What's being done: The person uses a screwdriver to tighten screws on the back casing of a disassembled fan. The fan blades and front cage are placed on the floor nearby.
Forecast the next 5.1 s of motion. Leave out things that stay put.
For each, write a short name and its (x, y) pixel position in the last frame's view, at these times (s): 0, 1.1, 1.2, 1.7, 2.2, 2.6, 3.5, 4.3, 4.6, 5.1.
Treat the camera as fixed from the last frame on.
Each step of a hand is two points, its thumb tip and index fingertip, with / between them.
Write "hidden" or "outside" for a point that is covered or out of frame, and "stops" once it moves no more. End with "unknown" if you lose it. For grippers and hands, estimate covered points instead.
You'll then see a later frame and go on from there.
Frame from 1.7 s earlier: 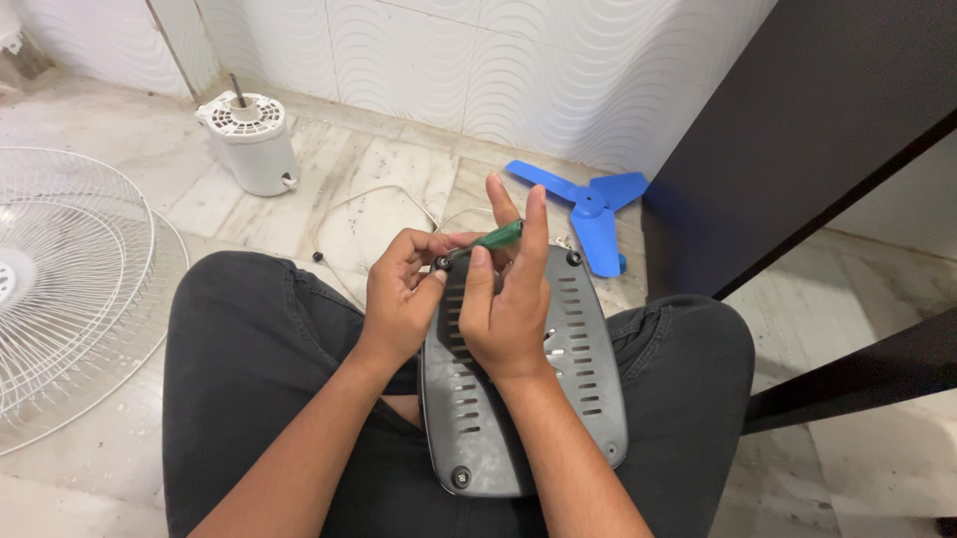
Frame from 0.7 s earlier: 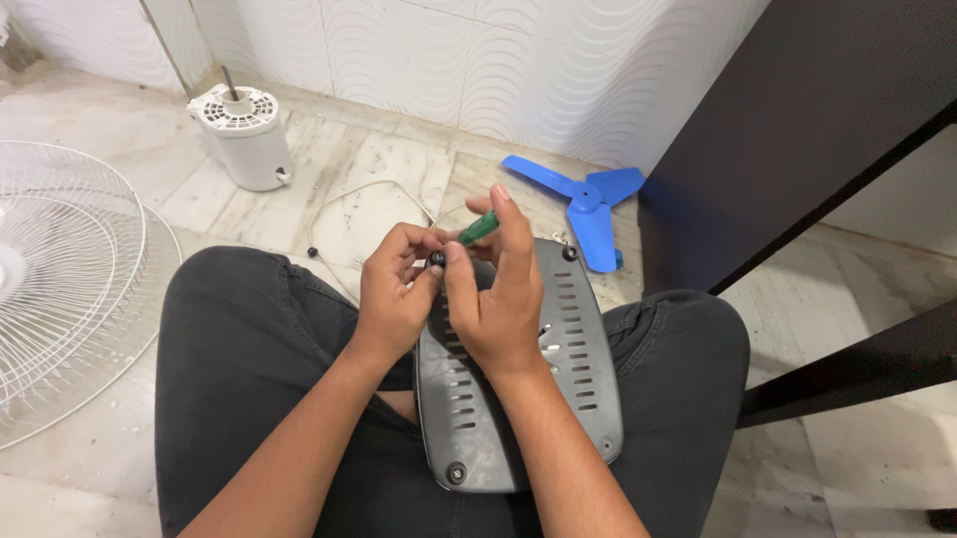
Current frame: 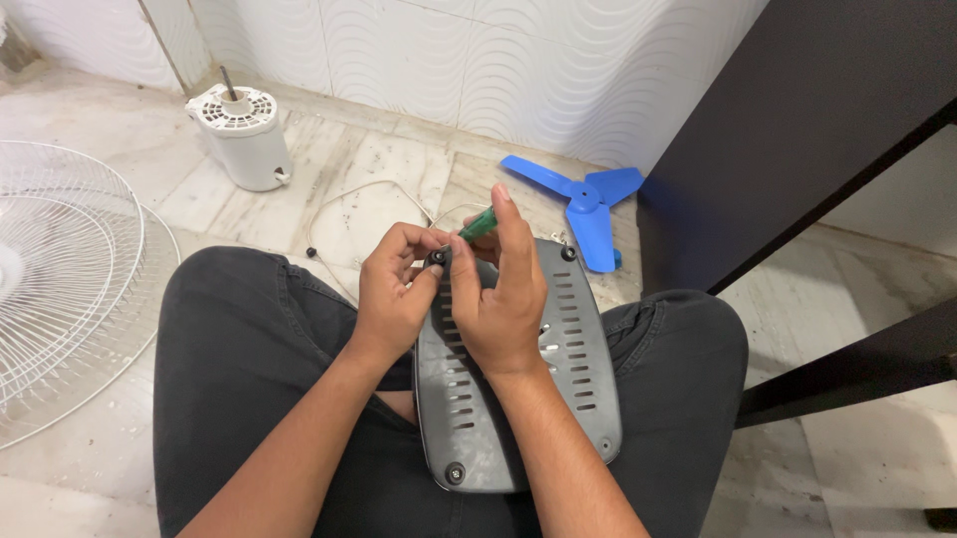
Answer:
green-handled screwdriver: (474, 230) (477, 233) (478, 233) (480, 235) (481, 238) (485, 236) (499, 232) (483, 230) (493, 226) (484, 226)
small black rubber foot: (437, 257) (437, 254) (436, 254) (437, 254) (438, 251) (436, 250) (429, 241) (422, 224) (349, 200) hidden
left hand: (436, 267)/(437, 245) (437, 264)/(440, 244) (437, 263)/(440, 245) (434, 262)/(445, 241) (434, 260)/(441, 242) (433, 258)/(442, 240) (429, 248)/(433, 231) (420, 232)/(416, 220) (350, 204)/(344, 205) (316, 236)/(308, 230)
right hand: (459, 242)/(499, 186) (469, 248)/(510, 188) (456, 247)/(507, 191) (466, 246)/(515, 188) (459, 250)/(517, 192) (474, 248)/(536, 184) (486, 243)/(529, 190) (465, 234)/(479, 218) (477, 225)/(489, 214) (469, 226)/(479, 214)

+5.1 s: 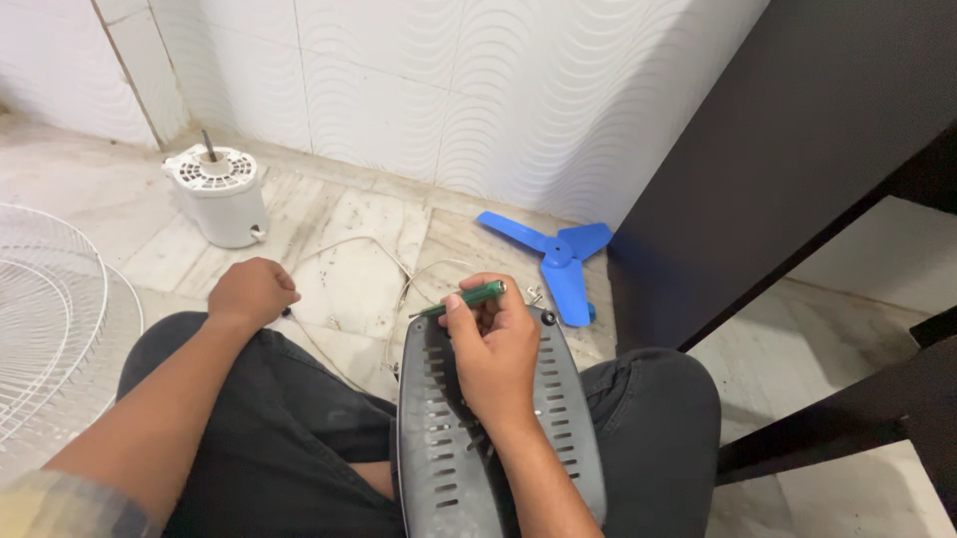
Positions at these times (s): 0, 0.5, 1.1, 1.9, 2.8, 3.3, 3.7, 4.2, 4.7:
green-handled screwdriver: (467, 299) (467, 295) (471, 295) (511, 283) (517, 255) (485, 234) (489, 254) (483, 280) (475, 294)
gray vented fan base: (498, 435) (498, 435) (498, 435) (487, 431) (491, 401) (491, 390) (499, 389) (513, 391) (517, 392)
left hand: (295, 299)/(287, 293) (283, 312)/(266, 304) (282, 261)/(285, 251) (469, 316)/(470, 295) (445, 332)/(396, 316) (445, 301)/(441, 271) (431, 311)/(428, 287) (442, 319)/(438, 311) (428, 335)/(444, 313)
right hand: (451, 299)/(461, 287) (454, 296)/(462, 284) (460, 296)/(469, 284) (505, 275)/(506, 270) (516, 248)/(508, 248) (485, 224)/(474, 228) (487, 243)/(481, 247) (478, 273)/(473, 269) (463, 289)/(463, 281)

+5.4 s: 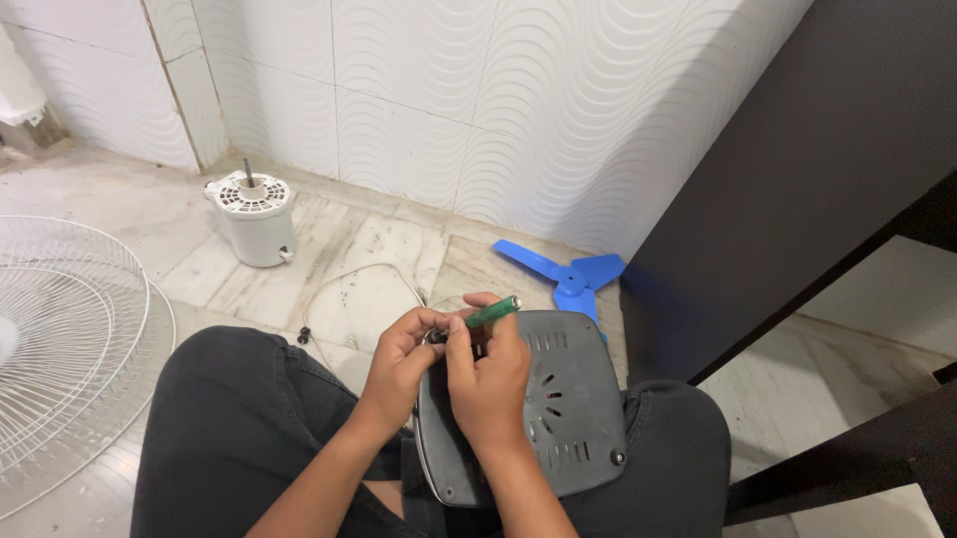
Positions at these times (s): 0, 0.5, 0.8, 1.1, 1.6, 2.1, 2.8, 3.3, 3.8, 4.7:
green-handled screwdriver: (480, 317) (477, 323) (474, 323) (473, 316) (474, 318) (476, 323) (465, 297) (471, 308) stops
right hand: (456, 322)/(467, 299) (455, 327)/(465, 297) (449, 325)/(461, 299) (447, 327)/(459, 298) (449, 328)/(459, 306) (453, 333)/(461, 308) (447, 324)/(456, 298) (448, 333)/(453, 301) (449, 338)/(456, 310) (461, 302)/(462, 280)

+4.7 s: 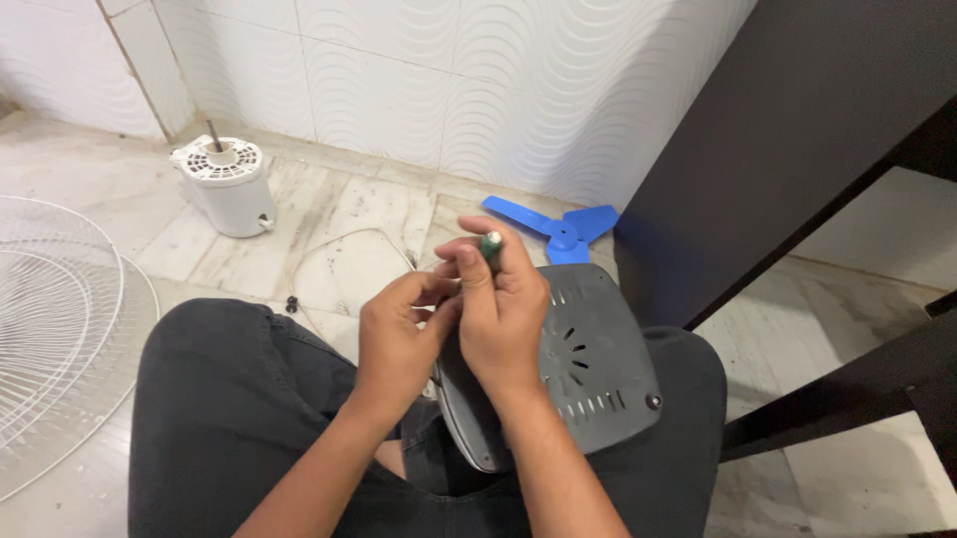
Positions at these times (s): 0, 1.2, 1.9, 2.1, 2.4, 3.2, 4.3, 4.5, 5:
green-handled screwdriver: (483, 253) (468, 251) (458, 266) (446, 265) (446, 262) (488, 268) (489, 279) (485, 276) (478, 272)
right hand: (465, 246)/(463, 224) (443, 254)/(462, 195) (469, 252)/(464, 215) (431, 275)/(434, 228) (447, 271)/(461, 242) (467, 274)/(476, 250) (467, 281)/(487, 272) (463, 279)/(481, 242) (471, 275)/(484, 227)

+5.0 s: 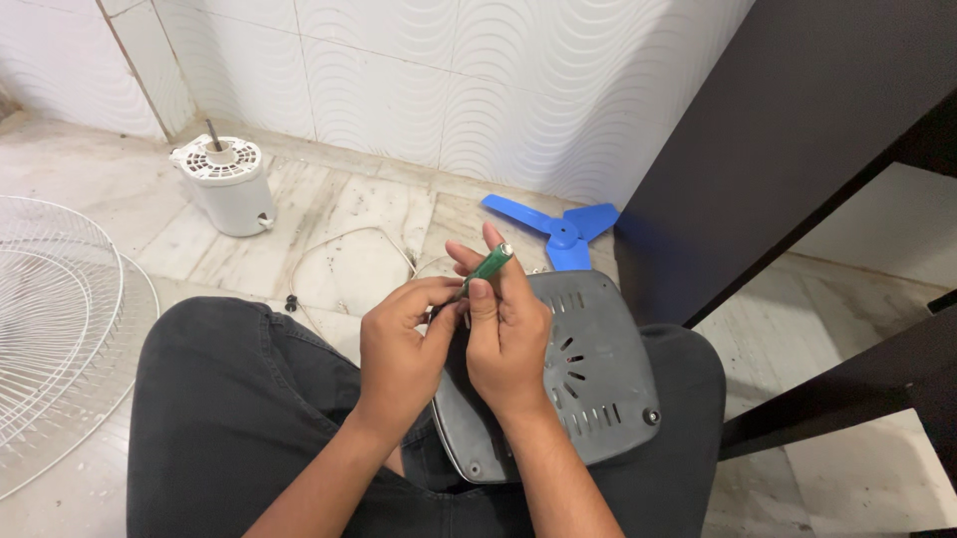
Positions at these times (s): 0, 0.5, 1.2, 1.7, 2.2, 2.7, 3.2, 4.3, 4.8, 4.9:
left hand: (460, 302)/(464, 287) (465, 302)/(452, 294) (457, 304)/(450, 297) (461, 298)/(451, 299) (458, 300)/(458, 289) (458, 302)/(454, 294) (462, 306)/(449, 275) (465, 305)/(460, 281) (459, 305)/(466, 287) (460, 306)/(464, 290)
right hand: (474, 276)/(487, 228) (460, 285)/(478, 247) (476, 277)/(492, 229) (463, 280)/(476, 257) (475, 277)/(470, 250) (460, 286)/(487, 240) (467, 278)/(498, 215) (462, 284)/(502, 230) (466, 284)/(498, 222) (469, 286)/(498, 223)

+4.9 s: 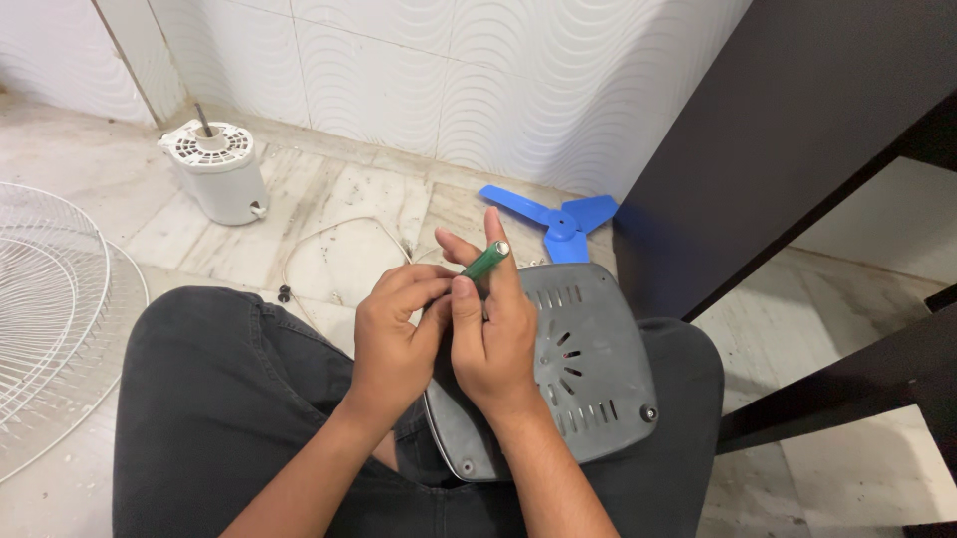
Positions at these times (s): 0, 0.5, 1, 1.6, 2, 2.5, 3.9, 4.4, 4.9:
green-handled screwdriver: (477, 267) (488, 278) (490, 279) (485, 261) (486, 274) (486, 282) (489, 274) (493, 279) (485, 291)
left hand: (453, 297)/(457, 281) (455, 301)/(457, 286) (452, 307)/(459, 285) (447, 298)/(454, 288) (450, 303)/(450, 288) (451, 311)/(438, 292) (445, 308)/(438, 294) (447, 309)/(446, 294) (452, 307)/(446, 294)
right hand: (462, 277)/(493, 212) (449, 272)/(462, 252) (462, 277)/(460, 250) (462, 266)/(468, 242) (453, 274)/(471, 245) (461, 282)/(466, 247) (461, 285)/(511, 224) (462, 299)/(521, 219) (458, 287)/(494, 237)

